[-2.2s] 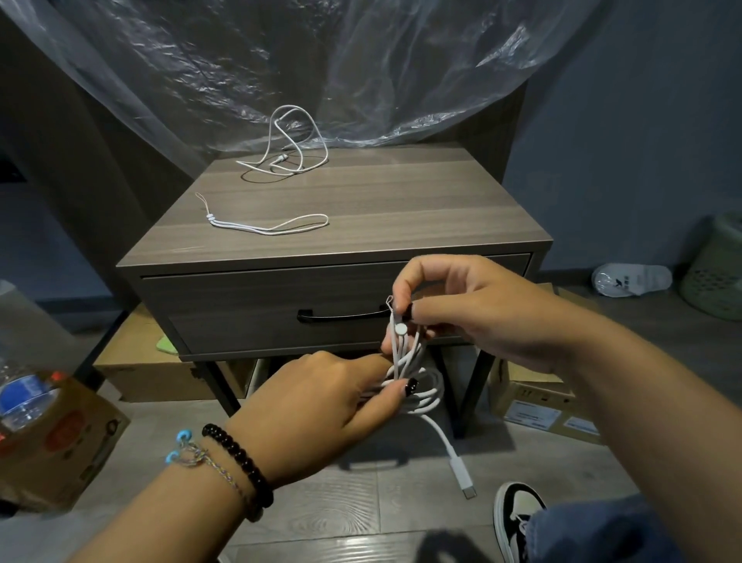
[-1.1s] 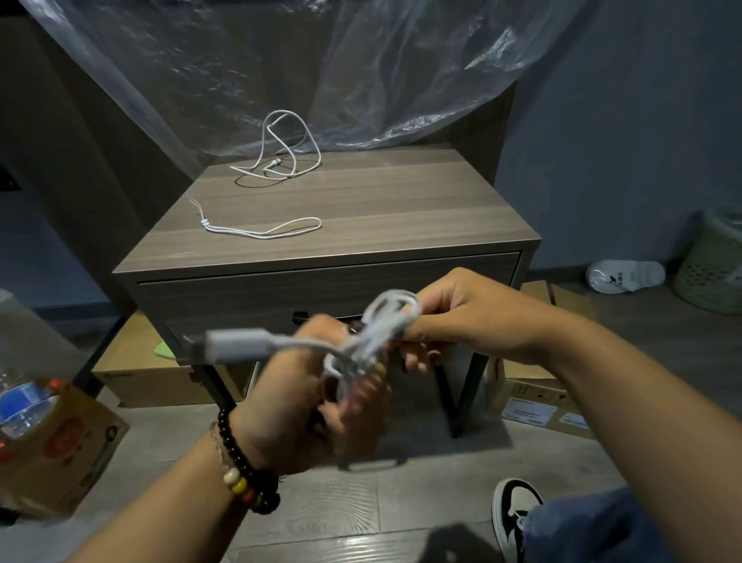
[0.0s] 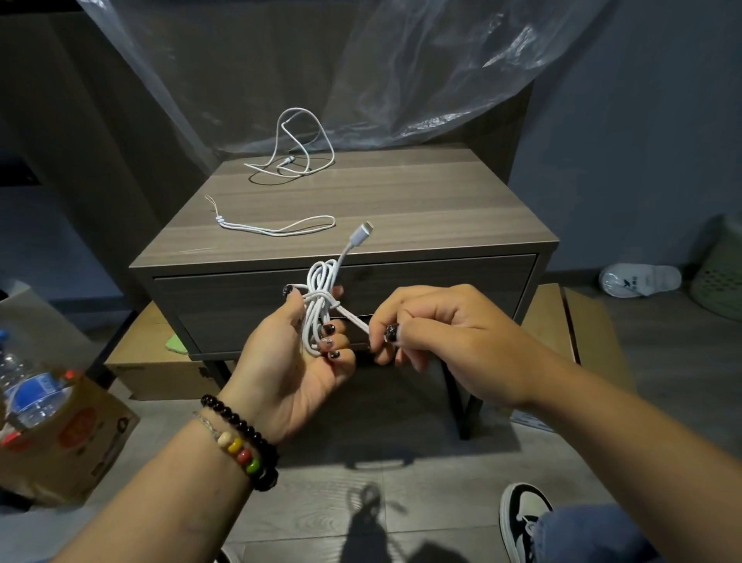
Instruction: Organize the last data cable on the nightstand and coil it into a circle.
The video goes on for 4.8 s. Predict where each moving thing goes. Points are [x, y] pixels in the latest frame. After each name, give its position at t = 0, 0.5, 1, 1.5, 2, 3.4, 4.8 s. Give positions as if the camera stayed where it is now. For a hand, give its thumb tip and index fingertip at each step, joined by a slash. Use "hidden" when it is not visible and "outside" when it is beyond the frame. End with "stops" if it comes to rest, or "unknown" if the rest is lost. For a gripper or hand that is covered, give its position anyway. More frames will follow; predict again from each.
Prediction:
white data cable bundled with a cord: [319, 302] [355, 295] [390, 320] [402, 373] [476, 399] [317, 256] [387, 327]
left hand: [303, 288]/[349, 289] [340, 303]/[350, 299] [366, 320]/[379, 294] [390, 373]/[393, 381] [450, 412]/[468, 380] [304, 272]/[308, 275] [374, 340]/[368, 318]
right hand: [398, 336]/[418, 374] [390, 333]/[427, 367] [421, 286]/[430, 326] [387, 333]/[355, 312] [455, 269]/[443, 256] [384, 311]/[385, 343] [410, 304]/[411, 292]

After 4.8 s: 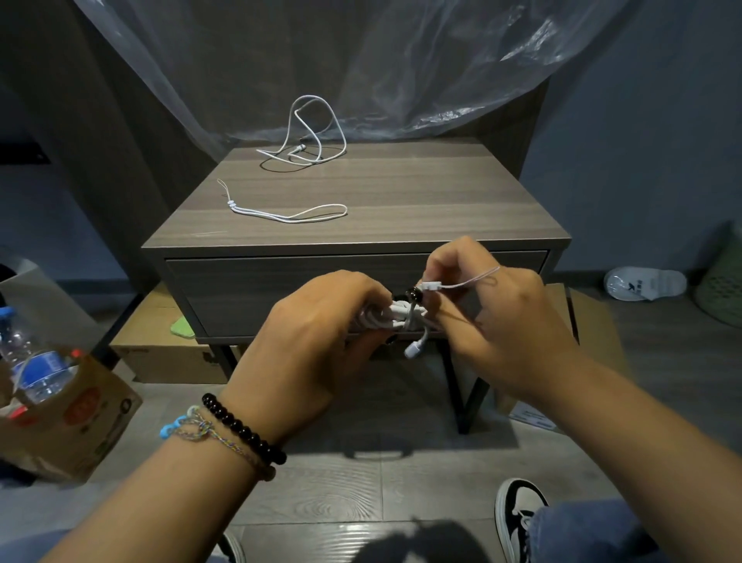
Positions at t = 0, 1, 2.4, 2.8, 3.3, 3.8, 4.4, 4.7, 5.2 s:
white data cable bundled with a cord: [400, 315] [394, 343] [391, 340] [381, 341] [380, 328] [394, 353] [398, 398] [434, 360] [455, 318]
left hand: [387, 327]/[381, 304] [361, 291]/[357, 326] [382, 296]/[380, 326] [380, 299]/[388, 317] [357, 283]/[373, 296] [378, 299]/[395, 315] [403, 323]/[430, 330] [379, 309]/[385, 281] [374, 355]/[351, 266]
right hand: [424, 292]/[425, 281] [407, 318]/[400, 319] [395, 306]/[391, 300] [392, 314]/[386, 314] [410, 306]/[405, 306] [419, 358]/[413, 354] [405, 397]/[365, 386] [433, 364]/[406, 355] [455, 321]/[445, 310]

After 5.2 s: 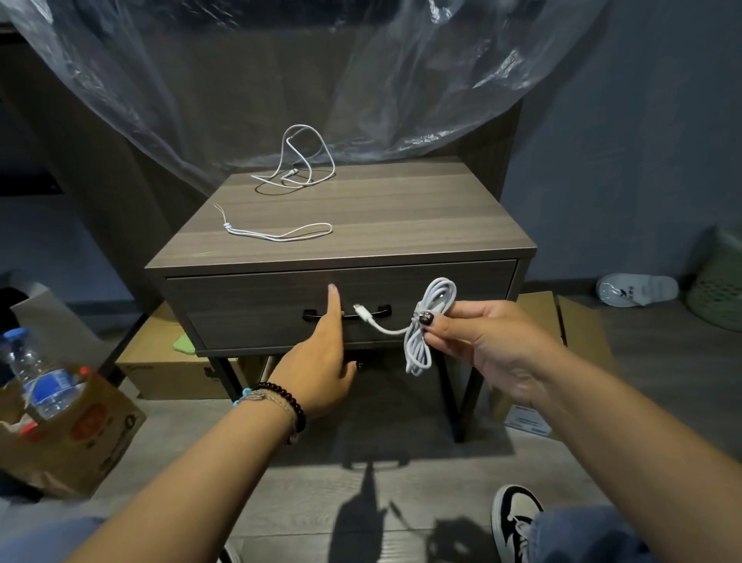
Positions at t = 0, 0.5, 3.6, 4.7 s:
white data cable bundled with a cord: [424, 323] [403, 316] [282, 345] [254, 334]
wooden nightstand drawer with black handle: [347, 308] [338, 350] [363, 449] [358, 435]
left hand: [358, 361]/[333, 278] [338, 339]/[305, 271] [263, 418]/[268, 410] [321, 411]/[319, 330]
right hand: [424, 325]/[415, 316] [404, 316]/[397, 298] [294, 331]/[301, 337] [384, 365]/[404, 310]

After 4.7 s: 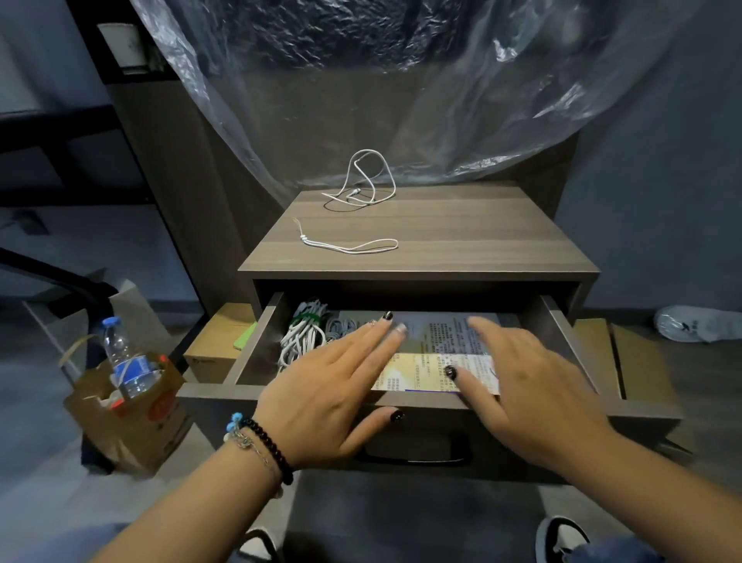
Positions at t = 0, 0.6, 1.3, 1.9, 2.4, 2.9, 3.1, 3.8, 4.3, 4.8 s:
white data cable: [363, 182] [363, 182] [363, 182] [363, 182] [359, 171] [434, 124] [454, 113] [445, 273] [477, 296] [420, 372]
wooden nightstand drawer with black handle: [417, 435] [409, 343] [404, 315] stops
left hand: [397, 403]/[395, 331] [392, 310]/[354, 232] [386, 277]/[362, 240] [354, 262]/[334, 217] [335, 251]/[312, 210] [372, 257]/[346, 205] [395, 283]/[380, 229] [416, 329]/[417, 335] [352, 282]/[365, 291] [387, 302]/[407, 317]
right hand: [456, 366]/[471, 320] [428, 329]/[437, 256] [424, 297]/[437, 256] [348, 202]/[354, 185] [363, 182]/[360, 185] [462, 32]/[455, 38] outside/[493, 8] [504, 248]/[493, 232] [589, 217]/[537, 259] [422, 339]/[408, 329]

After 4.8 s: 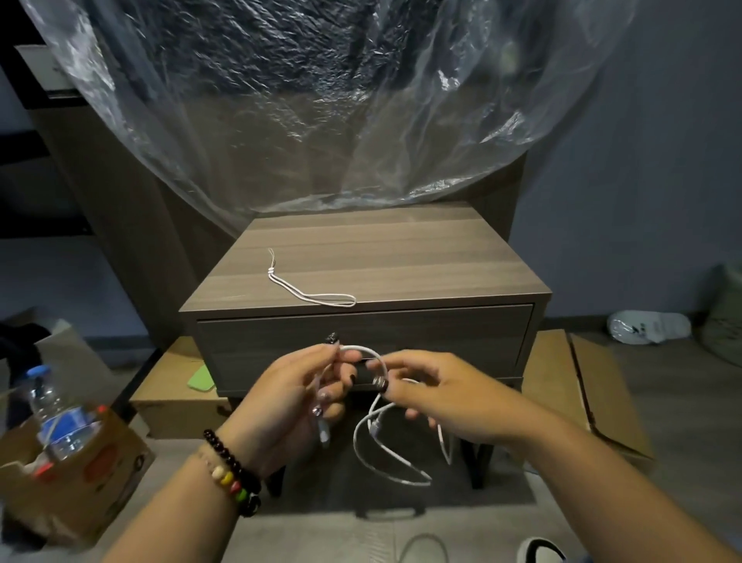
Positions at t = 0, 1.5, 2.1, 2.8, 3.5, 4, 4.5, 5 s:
white data cable: [380, 418] [349, 403] [364, 376] [369, 422] [390, 384] [380, 346] [379, 345] [349, 352]
left hand: [340, 345]/[363, 359] [286, 313]/[309, 323] [262, 302]/[271, 315] [326, 318]/[381, 377] [406, 395]/[386, 406] [334, 340]/[341, 347] [354, 344]/[349, 359] [333, 318]/[357, 343]
right hand: [379, 383]/[364, 372] [348, 424]/[340, 425] [386, 383]/[397, 413] [388, 391]/[386, 387] [420, 384]/[425, 380] [425, 375]/[427, 388] [402, 367]/[385, 391] [393, 375]/[381, 377]

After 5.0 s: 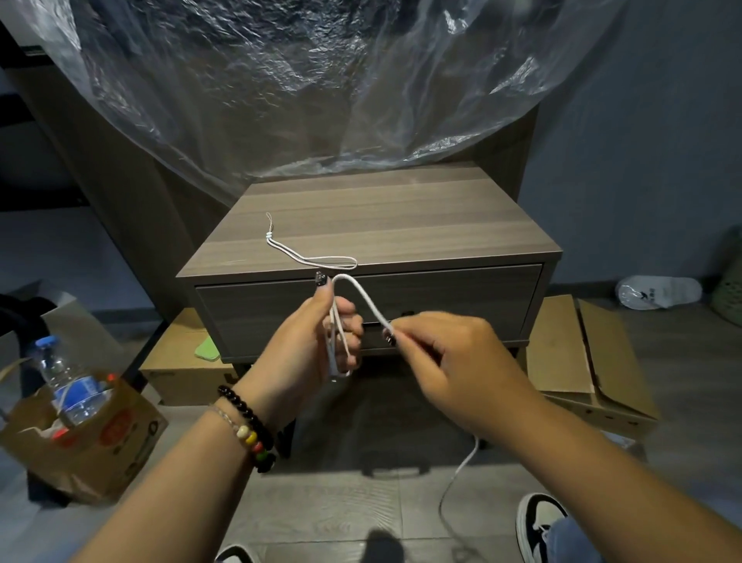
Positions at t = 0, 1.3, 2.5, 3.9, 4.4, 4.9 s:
white data cable: [350, 313] [325, 342] [397, 400] [392, 343] [333, 309] [345, 357]
left hand: [332, 277]/[358, 303] [251, 272]/[256, 272] [396, 348]/[410, 368] [389, 345]/[392, 369] [320, 299]/[333, 322] [362, 322]/[363, 348]
right hand: [395, 333]/[383, 337] [395, 356]/[391, 385] [412, 319]/[415, 322] [436, 296]/[447, 307] [408, 326]/[386, 309] [389, 398]/[363, 364]

